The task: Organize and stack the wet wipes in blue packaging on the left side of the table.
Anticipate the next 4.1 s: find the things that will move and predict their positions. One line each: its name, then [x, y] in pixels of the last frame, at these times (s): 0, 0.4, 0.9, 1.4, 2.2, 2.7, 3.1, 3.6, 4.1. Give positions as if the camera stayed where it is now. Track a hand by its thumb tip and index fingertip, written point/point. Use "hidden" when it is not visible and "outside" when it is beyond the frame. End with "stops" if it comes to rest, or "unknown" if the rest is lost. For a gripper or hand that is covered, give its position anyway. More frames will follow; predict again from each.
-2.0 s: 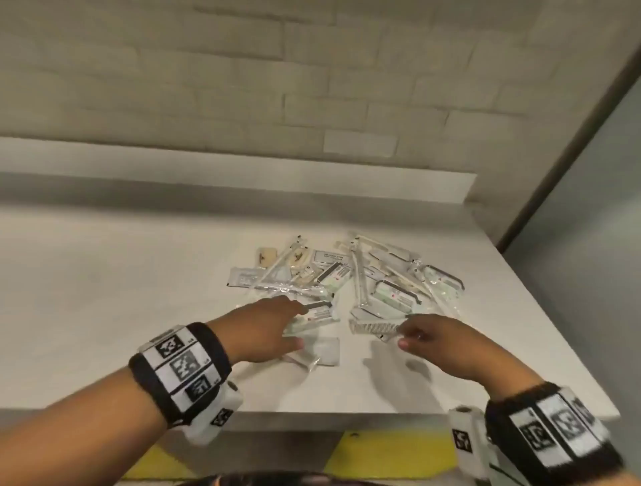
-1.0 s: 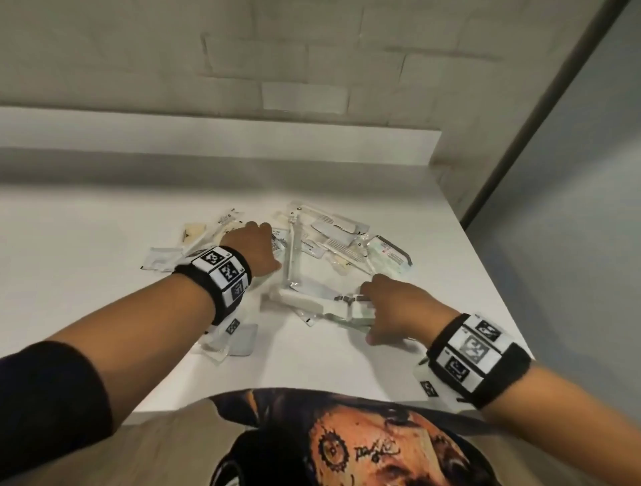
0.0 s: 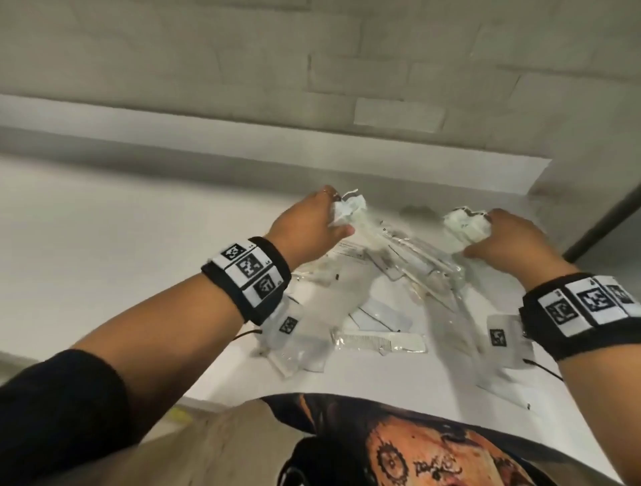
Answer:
blue wet wipes pack: [349, 208] [197, 228] [205, 262] [176, 254] [176, 256] [169, 273] [164, 280] stops
blue wet wipes pack: hidden hidden hidden [238, 287] [240, 277] [216, 258] [216, 266] [203, 269] [197, 269]
blue wet wipes pack: hidden hidden hidden [181, 233] [181, 233] [207, 238] [223, 242] [239, 246] [220, 253]
blue wet wipes pack: [466, 224] [241, 242] [268, 243] [238, 212] [226, 208] stops
left hand: [352, 225]/[337, 198] [214, 244]/[204, 224] [226, 288]/[235, 258] [208, 237]/[215, 233] [203, 253]/[215, 251] [201, 273]/[196, 247] [212, 257]/[224, 249] [208, 255]/[217, 255] [209, 256]/[220, 243]
right hand: [463, 254]/[481, 230] [260, 268]/[265, 242] [289, 264]/[298, 240] [253, 234]/[253, 211] [240, 285]/[244, 265] [216, 262]/[223, 244] [255, 265]/[257, 241] [268, 235]/[275, 246] [243, 252]/[243, 240]

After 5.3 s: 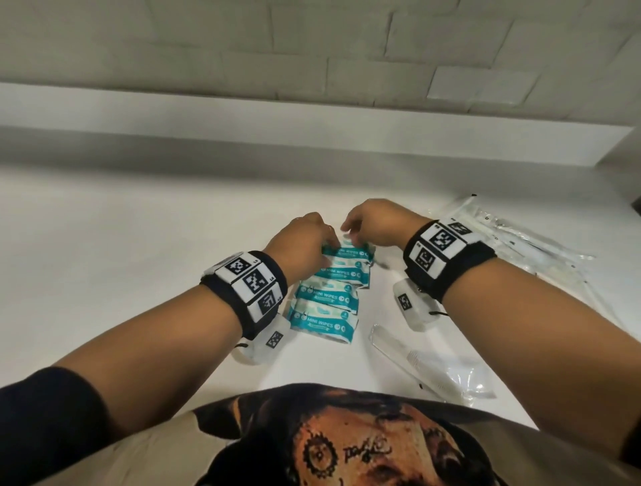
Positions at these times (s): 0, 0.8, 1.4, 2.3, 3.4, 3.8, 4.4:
blue wet wipes pack: [322, 322] [322, 322] [322, 322] [338, 291] [328, 201] stops
blue wet wipes pack: [327, 297] [327, 297] [327, 297] [341, 271] [328, 182] stops
blue wet wipes pack: [344, 274] [345, 276] [345, 275] [349, 251] [330, 164] stops
blue wet wipes pack: [350, 252] [349, 252] [348, 253] [334, 224] [334, 142] stops
blue wet wipes pack: hidden [356, 231] [348, 235] [333, 213] [332, 131] [335, 136] [331, 138]
left hand: [330, 258]/[339, 242] [339, 272]/[345, 254] [338, 272]/[347, 255] [331, 303]/[350, 233] [332, 126]/[312, 125] [323, 111]/[330, 148] [304, 137]/[337, 159]
right hand: [354, 240]/[344, 229] [362, 211]/[373, 218] [354, 229]/[335, 221] [352, 219]/[343, 209] [369, 134]/[370, 142] [350, 130]/[336, 151] [341, 210]/[340, 173]

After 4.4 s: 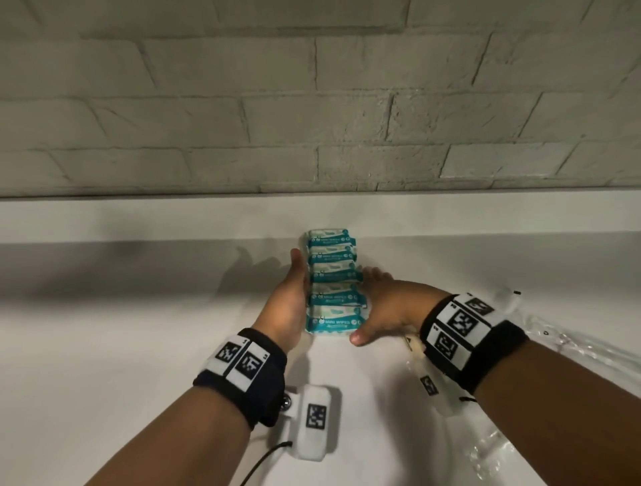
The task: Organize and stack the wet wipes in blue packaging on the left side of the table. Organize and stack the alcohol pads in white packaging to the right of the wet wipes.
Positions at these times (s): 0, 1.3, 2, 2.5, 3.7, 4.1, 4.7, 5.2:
left hand: [296, 251]/[340, 266] [306, 229]/[323, 249] [347, 298]/[345, 264] [336, 335]/[329, 285] [340, 341]/[313, 267] [343, 323]/[336, 277] [497, 466]/[486, 396] outside
right hand: [352, 340]/[345, 278] [342, 302]/[352, 250] [364, 314]/[362, 264] [349, 337]/[348, 285] [358, 328]/[359, 268] [363, 291]/[344, 263] outside/[596, 475] outside

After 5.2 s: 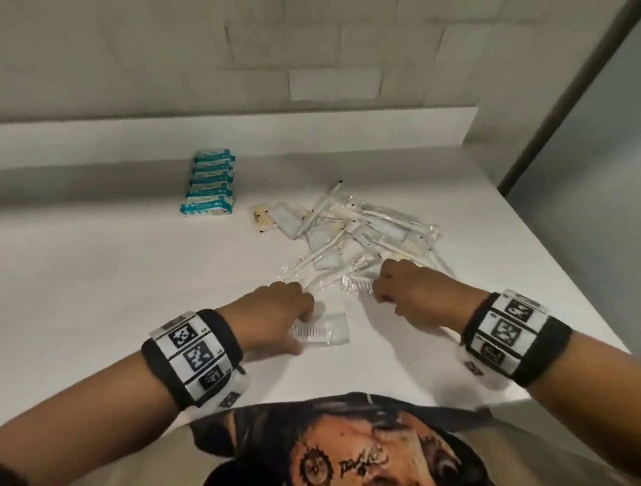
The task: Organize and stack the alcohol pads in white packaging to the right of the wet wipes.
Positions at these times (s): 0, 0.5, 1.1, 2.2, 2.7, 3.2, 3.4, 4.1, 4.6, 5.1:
white alcohol pad packets: hidden hidden hidden [395, 267] [421, 232] [412, 244] [426, 232] [416, 222] [434, 219] [452, 258]
white alcohol pad packet: [285, 219] [290, 224] hidden [324, 288] [325, 287] [384, 289] [369, 281] [373, 247] [423, 272] [385, 262]
left hand: [303, 351]/[308, 321] [269, 225]/[290, 206] [297, 261]/[283, 247] [333, 309]/[318, 280] [334, 306]/[315, 286] [403, 298]/[378, 289] [377, 289]/[364, 285] [367, 248]/[389, 237] [436, 282]/[438, 271] [387, 289]/[379, 264]
right hand: [400, 313]/[384, 304] [329, 248]/[317, 243] [313, 263]/[329, 235] [409, 276]/[395, 265] [426, 253]/[427, 242] [435, 258]/[401, 238] [444, 244]/[430, 239] [422, 235]/[424, 223] [441, 231]/[440, 219] [462, 277]/[458, 269]

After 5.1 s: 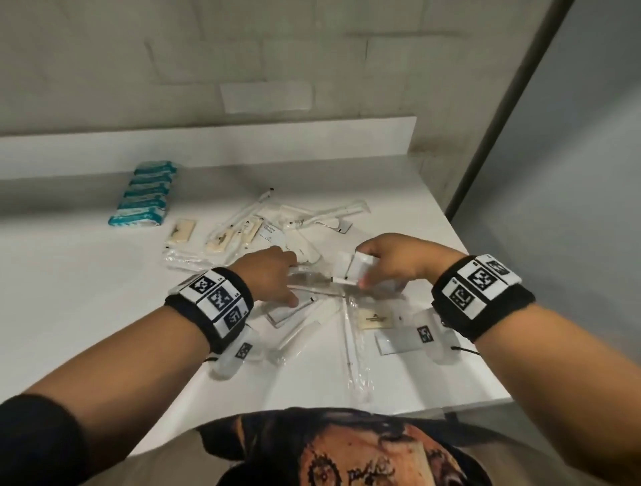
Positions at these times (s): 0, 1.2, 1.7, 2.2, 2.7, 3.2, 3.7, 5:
white alcohol pad packets: [355, 269] [296, 233] [324, 207] [329, 204] [319, 252] [324, 211] [276, 210] [206, 217]
white alcohol pad packet: [303, 273] [252, 258] [286, 226] [285, 232] [283, 239] [282, 199] [234, 197] [172, 207]
long white sachet: hidden hidden hidden hidden hidden [268, 181] [227, 235] [155, 234]
left hand: [297, 300]/[293, 275] [255, 264]/[256, 261] [280, 240]/[281, 214] [278, 252]/[266, 226] [276, 251]/[265, 231] [285, 188]/[282, 188] [255, 218]/[261, 201] [186, 226]/[188, 203]
right hand: [363, 287]/[361, 279] [306, 250]/[301, 248] [325, 221]/[324, 215] [321, 215]/[323, 206] [316, 264]/[322, 258] [311, 205]/[315, 198] [273, 195]/[290, 191] [197, 225]/[212, 202]

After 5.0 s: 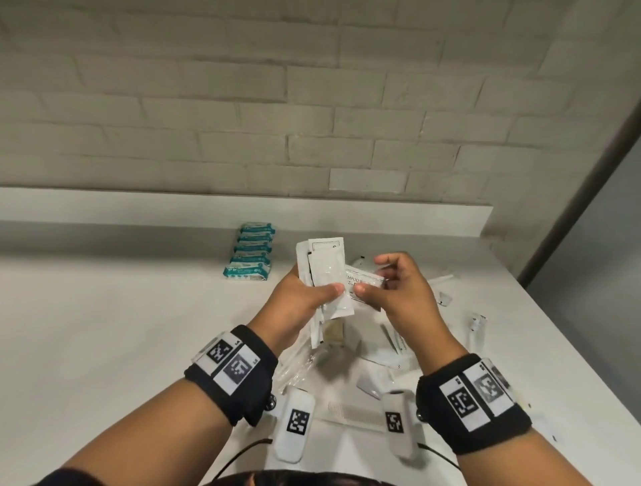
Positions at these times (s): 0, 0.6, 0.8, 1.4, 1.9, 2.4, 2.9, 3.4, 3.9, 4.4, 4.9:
white alcohol pad packets: [365, 284] [418, 274] [420, 271] [412, 266] [406, 288] [433, 257] [431, 285] [423, 285] [413, 283] [412, 279] [417, 276]
white alcohol pad packet: [327, 271] [365, 277] [385, 275] [379, 255] [375, 250] [384, 279] [387, 288] [394, 278] hidden hidden hidden
long white sachet: [309, 293] [346, 292] [366, 271] [361, 278] [355, 257] [368, 274] [362, 288] [365, 281] [372, 266] [378, 271] [379, 277]
left hand: [341, 288]/[336, 268] [388, 287]/[362, 261] [404, 286]/[386, 263] [398, 281]/[389, 264] [390, 278]/[382, 261] [390, 292]/[380, 275] [394, 300]/[388, 268] [395, 282]/[392, 265] [383, 239]/[396, 243] [386, 242]/[401, 244] [393, 253]/[390, 257]
right hand: [354, 290]/[373, 271] [405, 276]/[402, 266] [404, 274]/[400, 263] [431, 281]/[424, 275] [406, 294]/[401, 274] [427, 264]/[429, 248] [413, 281]/[411, 269] [404, 283]/[393, 267] [393, 283]/[386, 264] [390, 279]/[387, 260] [397, 279]/[396, 262]

